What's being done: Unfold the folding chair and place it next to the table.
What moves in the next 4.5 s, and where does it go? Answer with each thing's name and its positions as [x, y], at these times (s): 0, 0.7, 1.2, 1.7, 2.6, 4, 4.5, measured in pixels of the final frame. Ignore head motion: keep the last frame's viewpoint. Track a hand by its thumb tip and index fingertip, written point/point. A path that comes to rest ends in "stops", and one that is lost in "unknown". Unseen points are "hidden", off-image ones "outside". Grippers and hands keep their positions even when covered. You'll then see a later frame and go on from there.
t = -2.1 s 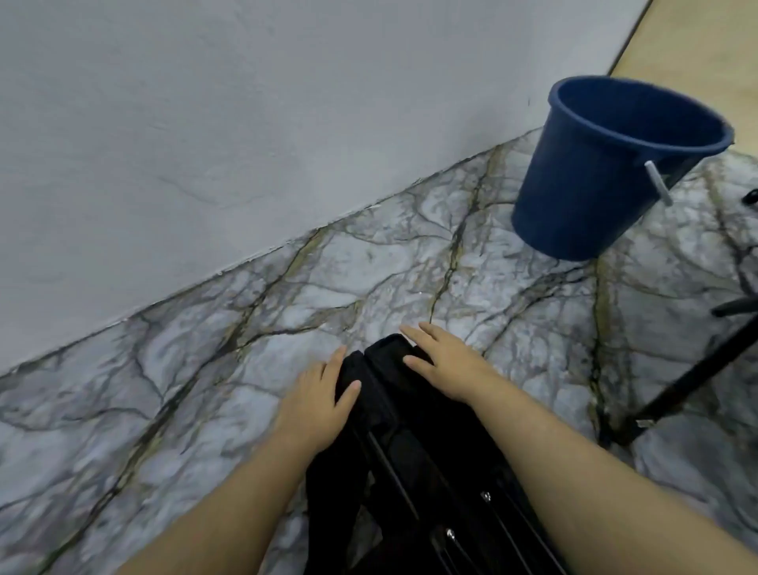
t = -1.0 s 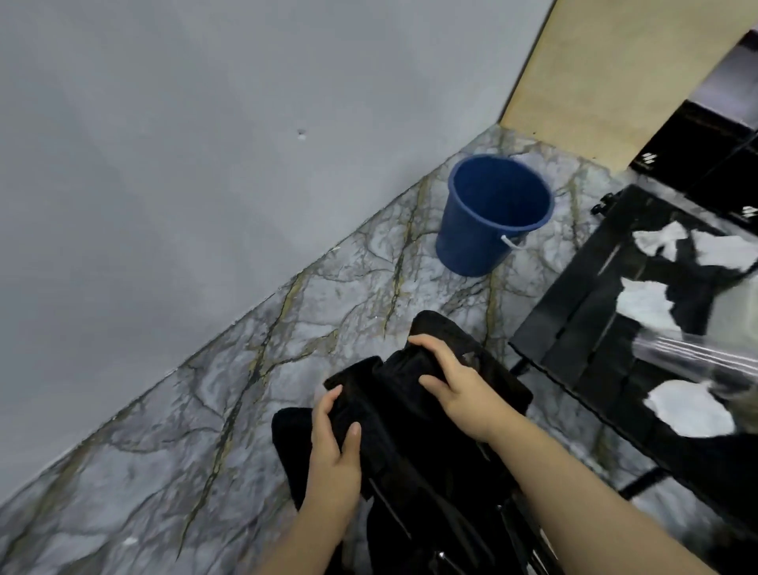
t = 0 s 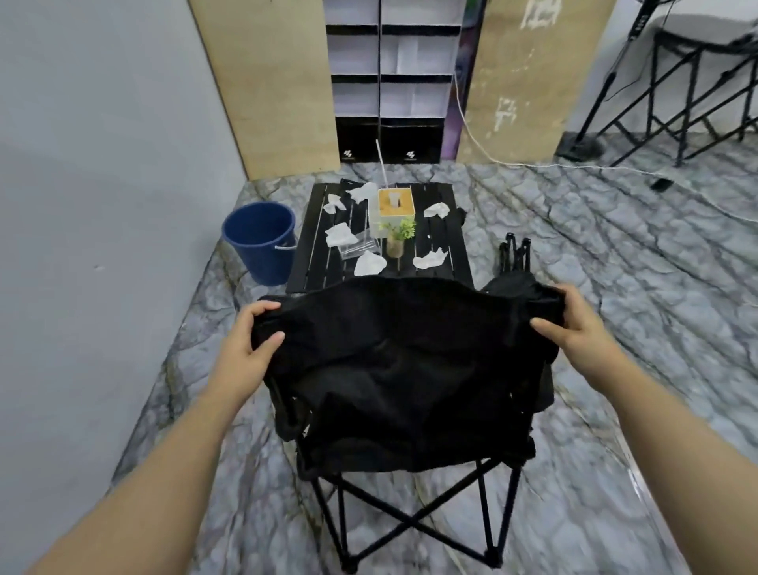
black folding camping chair: [409, 397] [387, 413] [381, 413] [364, 438] stops
left hand: [275, 339]/[274, 311] [235, 463]/[236, 458] [267, 466]/[258, 466] [678, 454]/[669, 419] outside [611, 153]/[594, 150] [666, 208]/[667, 220]
right hand: [533, 324]/[537, 302] [532, 494]/[534, 483] [524, 497]/[523, 475] [729, 489]/[735, 464] outside [609, 142]/[588, 136] [631, 197]/[615, 204]

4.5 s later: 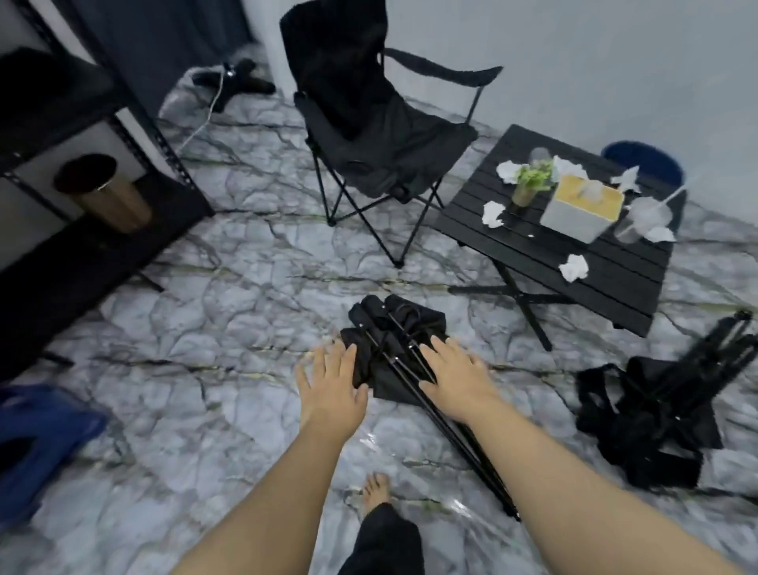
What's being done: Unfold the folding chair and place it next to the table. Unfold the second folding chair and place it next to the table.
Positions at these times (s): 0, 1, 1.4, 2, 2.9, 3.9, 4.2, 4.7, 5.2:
black folding camping chair: [415, 373] [399, 356] [401, 358] [431, 385] [499, 422] [442, 408] [366, 420] stops
left hand: [363, 376]/[347, 338] [361, 321]/[348, 312] [364, 320]/[353, 310] [395, 339]/[378, 305] [400, 410]/[405, 383] [362, 506]/[382, 486] outside outside outside
right hand: [420, 376]/[423, 338] [378, 307]/[378, 296] [376, 310]/[373, 293] [446, 305]/[443, 274] outside outside outside outside outside

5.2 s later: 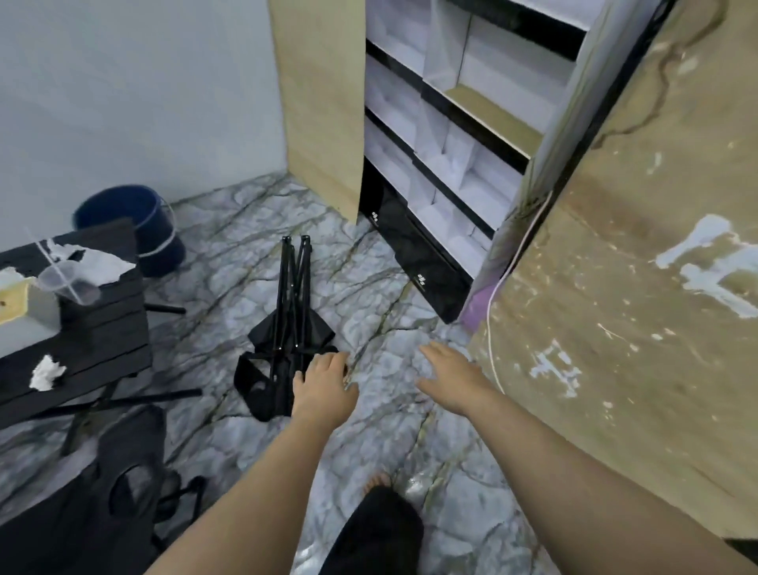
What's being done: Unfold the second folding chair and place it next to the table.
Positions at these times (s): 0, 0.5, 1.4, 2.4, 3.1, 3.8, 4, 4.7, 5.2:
black folding camping chair: [288, 338] [288, 338] [288, 338] [295, 359] [291, 376] [282, 315] [267, 273] [231, 140] [254, 135]
left hand: [354, 376]/[344, 346] [331, 218]/[317, 204] [189, 225]/[162, 233] [298, 390]/[300, 410] [293, 400]/[292, 413] [283, 335]/[279, 346] [272, 282]/[267, 292] [233, 149]/[214, 138] [277, 160]/[254, 136]
right hand: [412, 374]/[421, 339] [380, 204]/[378, 187] [199, 185]/[175, 190] [274, 385]/[266, 402] [280, 401]/[273, 417] [250, 338]/[245, 344] [220, 279]/[209, 277] [171, 91]/[156, 65] [236, 84]/[226, 63]

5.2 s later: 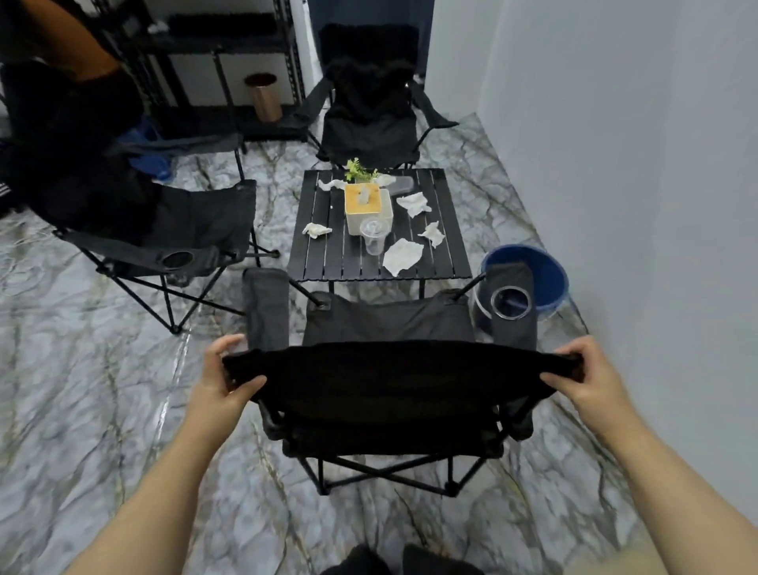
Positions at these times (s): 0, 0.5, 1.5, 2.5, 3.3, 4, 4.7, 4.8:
black folding camping chair: [391, 379] [384, 411] [388, 374] [381, 348] stops
left hand: [261, 380]/[248, 341] [255, 463]/[255, 452] [288, 366]/[284, 340] [85, 416]/[66, 404] outside outside [26, 103]/[42, 92] [42, 99]/[59, 90]
right hand: [542, 381]/[553, 360] [532, 449]/[536, 447] [502, 361]/[509, 337] [185, 360]/[182, 332] outside outside [36, 118]/[57, 109] [46, 118]/[69, 111]

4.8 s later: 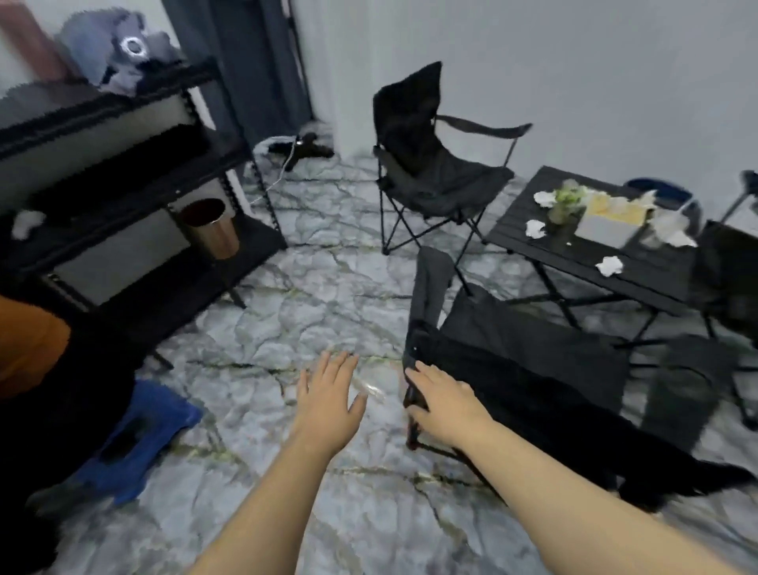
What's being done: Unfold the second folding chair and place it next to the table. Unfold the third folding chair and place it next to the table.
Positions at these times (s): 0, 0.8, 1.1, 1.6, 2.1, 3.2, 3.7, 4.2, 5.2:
black folding camping chair: [545, 385] [510, 388] [530, 365] [549, 340] [562, 342] [563, 317] stops
left hand: [360, 386]/[349, 350] [462, 305]/[461, 306] [498, 275]/[495, 281] [517, 246]/[516, 251] [501, 258]/[500, 249] [273, 194]/[267, 181] [294, 122]/[290, 114] [358, 72]/[367, 64] [427, 56]/[438, 73]
right hand: [407, 403]/[406, 363] [672, 411]/[683, 409] [696, 372]/[708, 372] [699, 334]/[712, 336] [621, 296]/[627, 290] [311, 197]/[317, 187] [318, 129]/[323, 121] [369, 82]/[386, 74] [391, 86]/[398, 99]

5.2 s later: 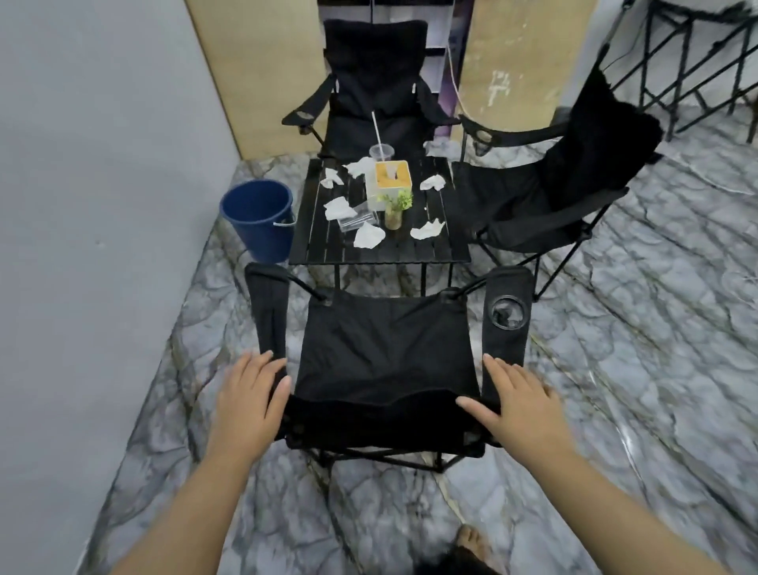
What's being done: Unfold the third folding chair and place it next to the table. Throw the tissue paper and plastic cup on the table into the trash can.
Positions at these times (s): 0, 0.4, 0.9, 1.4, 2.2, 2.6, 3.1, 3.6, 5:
black folding camping chair: [385, 370] [388, 360] [388, 337] [400, 320] stops
left hand: [284, 372]/[279, 360] [298, 342]/[292, 337] [303, 306]/[297, 292] [200, 350]/[180, 326] [76, 271]/[71, 248] [178, 179]/[179, 161] [281, 145]/[292, 135] [325, 183]/[340, 182] [282, 159]/[289, 156]
right hand: [465, 393]/[487, 352] [478, 359]/[492, 348] [473, 319]/[484, 303] [285, 312]/[289, 289] [136, 270]/[150, 249] [229, 191]/[242, 178] [306, 174]/[319, 168] [333, 210]/[339, 202] [295, 165]/[301, 163]

